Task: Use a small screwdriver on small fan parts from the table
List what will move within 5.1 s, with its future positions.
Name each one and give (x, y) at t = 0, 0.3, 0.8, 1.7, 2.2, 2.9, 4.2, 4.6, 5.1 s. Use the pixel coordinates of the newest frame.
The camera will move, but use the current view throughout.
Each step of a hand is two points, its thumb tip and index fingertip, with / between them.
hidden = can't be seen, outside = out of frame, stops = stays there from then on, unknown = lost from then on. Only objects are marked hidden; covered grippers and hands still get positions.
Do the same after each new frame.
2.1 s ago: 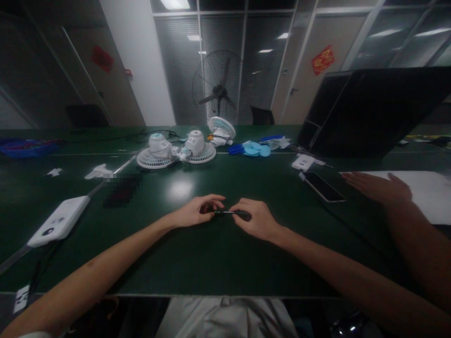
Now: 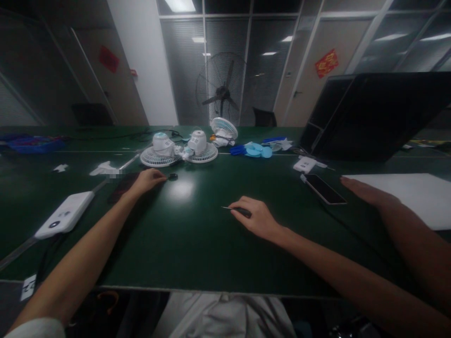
small round black fan part: (173, 177) (173, 177) (175, 176) (211, 208) (214, 211) (195, 187) (173, 176) (184, 182) (209, 207)
left hand: (168, 180)/(164, 180) (170, 177)/(166, 177) (176, 174)/(173, 174) (218, 215)/(222, 210) (221, 218)/(225, 214) (191, 190)/(196, 187) (174, 175)/(171, 176) (184, 183)/(182, 181) (216, 214)/(219, 210)

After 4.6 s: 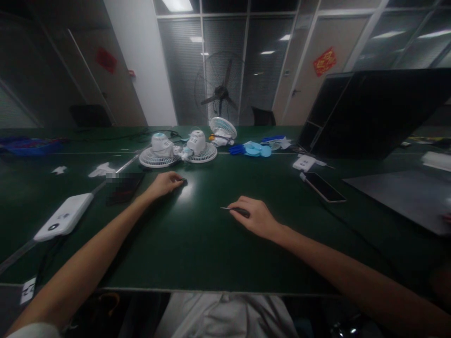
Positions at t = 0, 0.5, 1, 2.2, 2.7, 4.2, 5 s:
small black-handled screwdriver: (239, 211) (238, 213) (237, 214) (239, 216) (240, 207) (247, 203) (246, 205)
small round black fan part: (183, 182) (209, 207) (213, 211) (213, 212) (216, 206) (168, 180) (168, 180)
left hand: (183, 183)/(182, 181) (216, 213)/(219, 210) (221, 219)/(224, 215) (220, 218)/(222, 214) (220, 206)/(222, 211) (165, 182)/(172, 175) (169, 174)/(170, 169)
right hand: (233, 213)/(229, 209) (233, 215)/(229, 212) (232, 215)/(226, 211) (232, 217)/(224, 215) (232, 208)/(226, 207) (237, 202)/(232, 203) (236, 205)/(232, 204)

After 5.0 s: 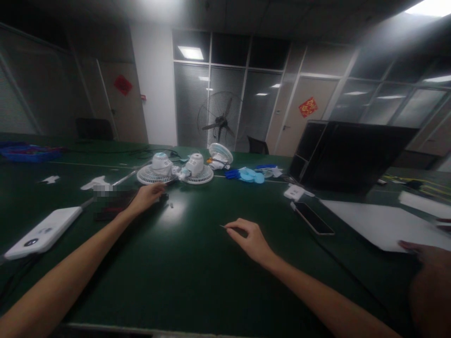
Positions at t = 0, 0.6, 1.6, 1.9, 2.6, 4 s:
small round black fan part: (163, 198) hidden hidden hidden (163, 197) (203, 230)
left hand: (165, 192)/(167, 187) (177, 208)/(180, 211) (176, 209)/(173, 208) (176, 210)/(174, 208) (164, 195)/(162, 193) (210, 237)/(211, 232)

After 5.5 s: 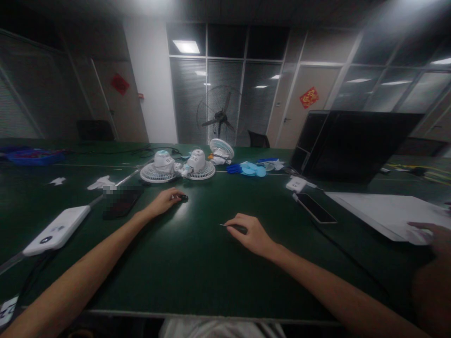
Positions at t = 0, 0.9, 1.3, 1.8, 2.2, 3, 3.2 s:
small round black fan part: (184, 198) (171, 192) (172, 192) (172, 192) (172, 193) (214, 226) (214, 226)
left hand: (181, 200)/(185, 197) (168, 200)/(168, 197) (168, 197)/(163, 197) (172, 190)/(171, 191) (175, 191)/(173, 187) (215, 230)/(222, 218) (215, 231)/(223, 219)

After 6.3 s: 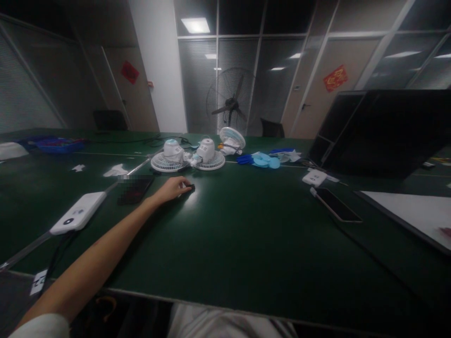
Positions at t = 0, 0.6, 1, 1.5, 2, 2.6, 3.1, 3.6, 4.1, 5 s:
small black-handled screwdriver: hidden hidden (282, 201) (252, 218) (252, 219) (252, 218) (252, 218) (253, 218) (252, 218) (251, 224)
small round black fan part: (192, 188) (195, 188) (183, 182) (184, 183) (181, 185) (181, 185) (180, 185) (181, 184) (193, 190) (229, 219)
left hand: (191, 189)/(191, 186) (197, 189)/(199, 187) (190, 185)/(189, 183) (189, 183)/(188, 184) (182, 180)/(182, 181) (182, 176)/(183, 175) (182, 180)/(182, 177) (183, 184)/(184, 179) (192, 192)/(196, 184) (228, 223)/(236, 210)

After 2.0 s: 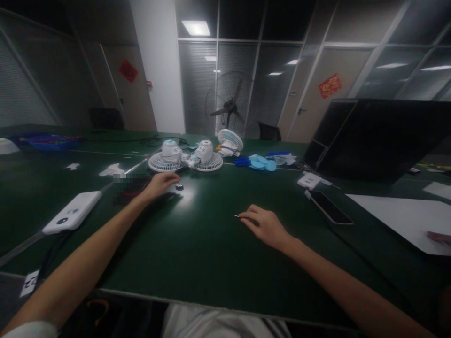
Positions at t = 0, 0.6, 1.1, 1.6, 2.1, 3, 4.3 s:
small round black fan part: (179, 187) (179, 187) (178, 186) (179, 185) (191, 191) (226, 220) (226, 221)
left hand: (179, 181)/(179, 181) (180, 177)/(181, 175) (179, 181)/(179, 178) (180, 185)/(182, 180) (190, 193)/(194, 185) (224, 224)/(232, 212) (225, 227)/(233, 214)

